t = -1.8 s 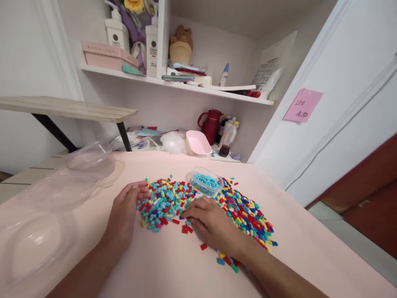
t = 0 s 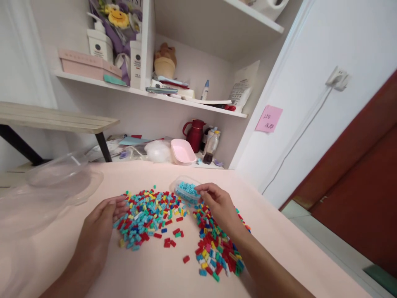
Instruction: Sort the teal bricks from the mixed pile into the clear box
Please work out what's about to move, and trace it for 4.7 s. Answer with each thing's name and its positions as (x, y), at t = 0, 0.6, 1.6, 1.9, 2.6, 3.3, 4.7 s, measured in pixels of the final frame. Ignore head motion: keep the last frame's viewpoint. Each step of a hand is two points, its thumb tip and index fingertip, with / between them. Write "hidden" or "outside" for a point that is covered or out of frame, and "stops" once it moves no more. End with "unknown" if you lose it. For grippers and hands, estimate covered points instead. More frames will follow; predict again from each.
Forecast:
small teal brick: hidden hidden (181, 220) (197, 198) hidden hidden hidden
right hand: (202, 193)/(195, 192) (200, 213)/(194, 214) (189, 221)/(179, 221) (195, 200)/(191, 200) (188, 218)/(177, 219) (185, 224)/(175, 225) (177, 230)/(166, 215)

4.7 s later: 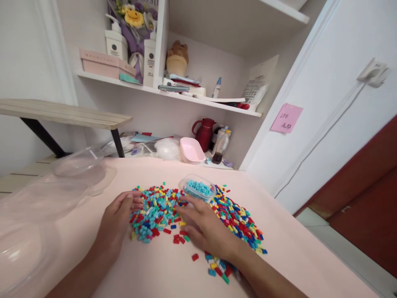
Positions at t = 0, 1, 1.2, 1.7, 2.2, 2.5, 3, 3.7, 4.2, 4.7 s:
right hand: (186, 227)/(175, 211) (176, 243)/(168, 221) (185, 221)/(173, 221) (188, 220)/(183, 230) (183, 231)/(183, 241) (185, 226)/(179, 233) (184, 229)/(176, 228) (212, 189)/(209, 182) (184, 226)/(174, 219) (184, 232)/(181, 229)

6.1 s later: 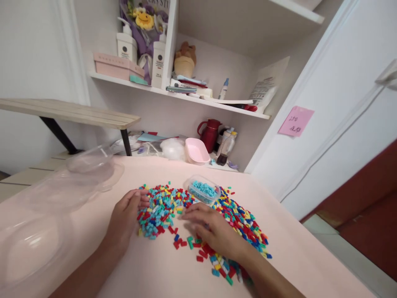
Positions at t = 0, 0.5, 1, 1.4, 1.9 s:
right hand: (193, 226)/(182, 220) (173, 267)/(161, 237) (193, 221)/(181, 218) (186, 231)/(177, 230) (186, 226)/(181, 229)

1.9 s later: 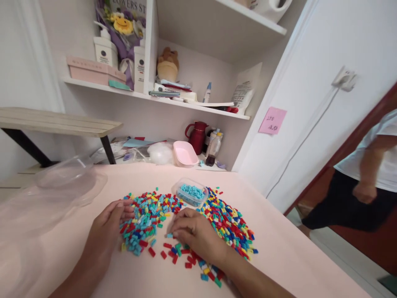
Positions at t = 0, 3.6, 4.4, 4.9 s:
left hand: (128, 203)/(132, 203) (124, 201)/(129, 205) (121, 200)/(130, 196) (129, 201)/(144, 195)
right hand: (175, 233)/(169, 237) (198, 208)/(187, 197) (186, 216)/(179, 199) (158, 268)/(145, 246)

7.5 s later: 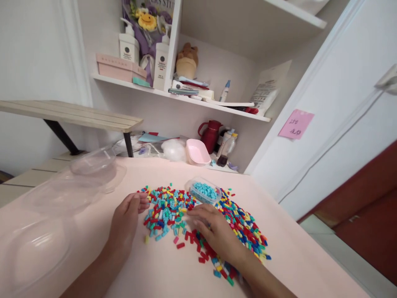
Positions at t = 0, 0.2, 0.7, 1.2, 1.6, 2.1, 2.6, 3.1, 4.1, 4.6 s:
small teal brick: hidden hidden hidden (197, 220) (220, 192) hidden hidden hidden hidden hidden
small teal brick: hidden hidden (194, 227) (194, 227) (194, 227) (194, 227) (197, 221) (219, 193) hidden hidden
right hand: (195, 221)/(185, 216) (186, 235)/(182, 217) (207, 226)/(192, 223) (203, 222)/(197, 221) (222, 192)/(219, 190) (204, 217)/(197, 217) (202, 225)/(199, 223) (221, 193)/(221, 193) (198, 222)/(187, 222) (194, 232)/(185, 230)

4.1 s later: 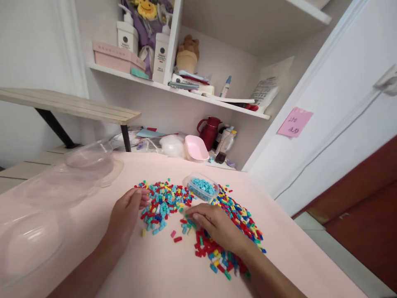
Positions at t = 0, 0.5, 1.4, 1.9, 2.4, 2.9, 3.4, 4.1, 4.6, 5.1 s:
right hand: (195, 216)/(184, 216) (192, 226)/(182, 224) (187, 233)/(179, 230) (189, 229)/(182, 227) (183, 233)/(182, 227) (198, 209)/(198, 213) (226, 184)/(221, 183) (219, 194)/(213, 194) (205, 206)/(197, 201) (208, 202)/(201, 201)

